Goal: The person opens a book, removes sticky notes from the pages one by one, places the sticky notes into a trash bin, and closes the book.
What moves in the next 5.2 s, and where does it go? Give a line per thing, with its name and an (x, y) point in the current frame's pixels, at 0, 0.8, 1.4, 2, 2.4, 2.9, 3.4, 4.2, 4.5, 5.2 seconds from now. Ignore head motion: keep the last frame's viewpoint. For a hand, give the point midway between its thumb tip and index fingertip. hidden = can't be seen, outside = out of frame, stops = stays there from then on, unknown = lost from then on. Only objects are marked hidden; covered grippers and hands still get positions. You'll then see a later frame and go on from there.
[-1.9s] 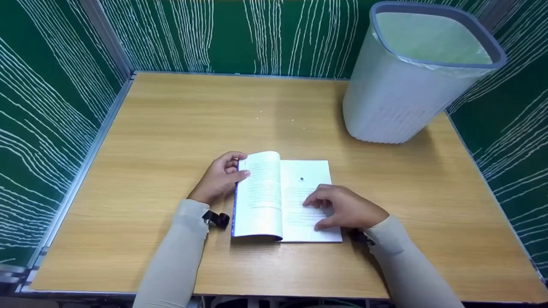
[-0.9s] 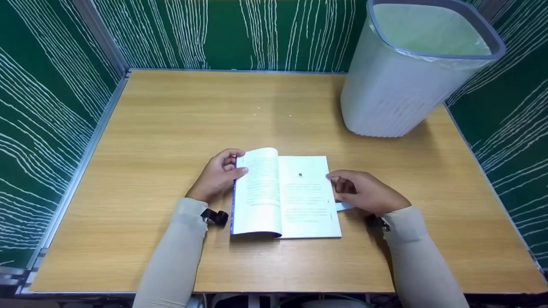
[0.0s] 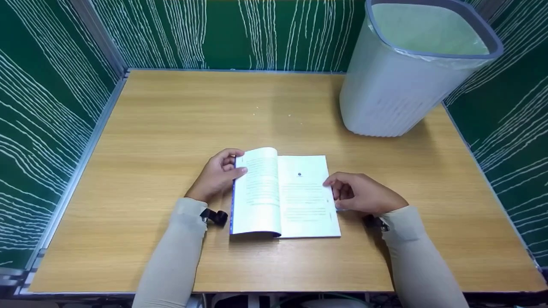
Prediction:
yellow-green square sticky note: hidden (299, 210) (299, 210) (299, 210) (299, 210) (303, 205) (311, 203) (321, 193) (324, 191) (336, 182)
right hand: (341, 195) (323, 183) (311, 177) (278, 172) (283, 200) (308, 198) (320, 195) (335, 186) (339, 183) (353, 172)

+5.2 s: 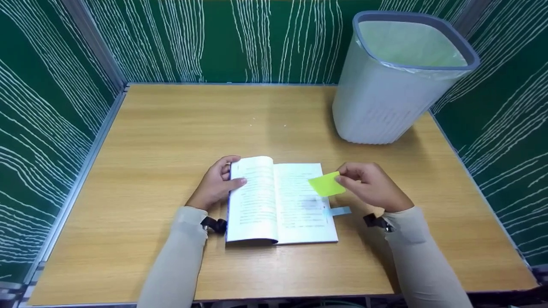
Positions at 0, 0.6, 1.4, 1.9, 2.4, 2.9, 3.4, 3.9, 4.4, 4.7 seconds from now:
yellow-green square sticky note: (328, 184) (345, 154) (368, 94) (383, 50) (404, 31) (407, 42) hidden hidden hidden hidden
right hand: (347, 178) (365, 146) (390, 85) (414, 41) (425, 27) (426, 40) (422, 44) (406, 68) (341, 195) (339, 209)

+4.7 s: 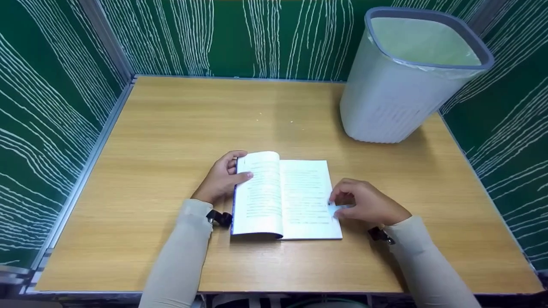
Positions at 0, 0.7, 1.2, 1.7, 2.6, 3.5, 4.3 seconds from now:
light blue sticky tab: (341, 208) (342, 208) (342, 208) (339, 207) (338, 207) (336, 201) (359, 135)
right hand: (344, 207) (348, 208) (348, 207) (348, 206) (348, 206) (350, 200) (373, 134)

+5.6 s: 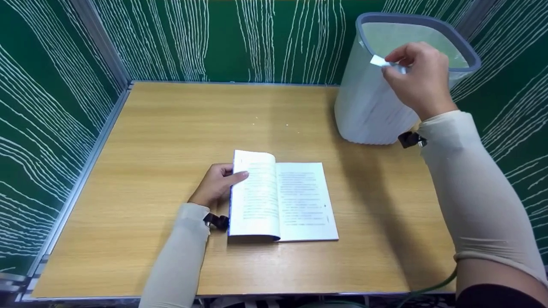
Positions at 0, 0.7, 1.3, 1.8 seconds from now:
light blue sticky tab: (384, 63) (398, 47) hidden hidden
right hand: (395, 63) (406, 47) (410, 55) (343, 168)

